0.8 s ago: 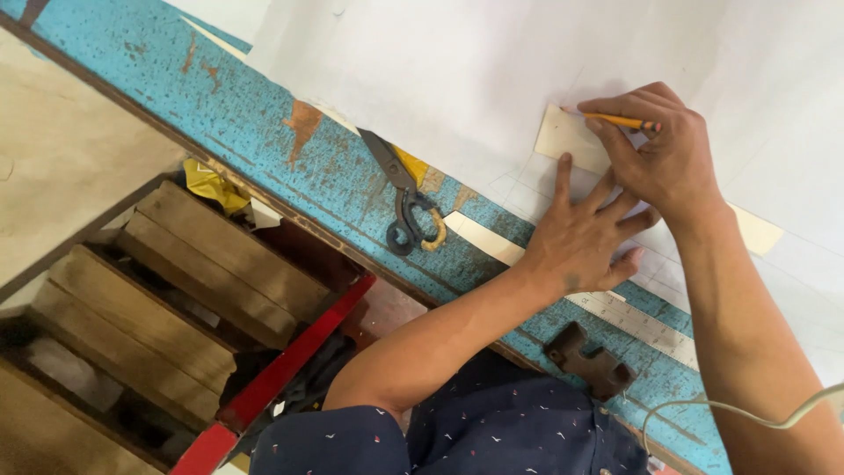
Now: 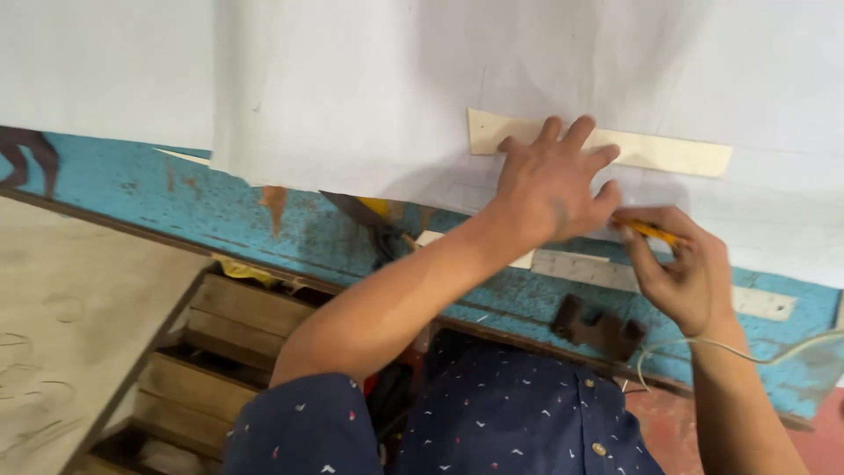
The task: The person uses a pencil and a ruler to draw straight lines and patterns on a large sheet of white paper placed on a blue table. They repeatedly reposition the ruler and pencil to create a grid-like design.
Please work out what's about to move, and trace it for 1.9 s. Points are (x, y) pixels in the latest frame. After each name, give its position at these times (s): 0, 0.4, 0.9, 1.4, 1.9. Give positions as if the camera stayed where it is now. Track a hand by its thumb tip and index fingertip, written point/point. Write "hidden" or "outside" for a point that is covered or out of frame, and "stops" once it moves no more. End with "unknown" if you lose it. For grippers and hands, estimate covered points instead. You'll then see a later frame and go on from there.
yellow pencil: (649, 231) (538, 171) (526, 175) (589, 173) (747, 213)
left hand: (614, 182)/(612, 149) (644, 137)/(592, 97) (642, 134)/(589, 91) (644, 131)/(591, 94) (595, 150)/(621, 141)
right hand: (626, 227)/(622, 219) (517, 172)/(515, 169) (505, 172)/(503, 164) (575, 175)/(566, 164) (718, 199)/(708, 197)

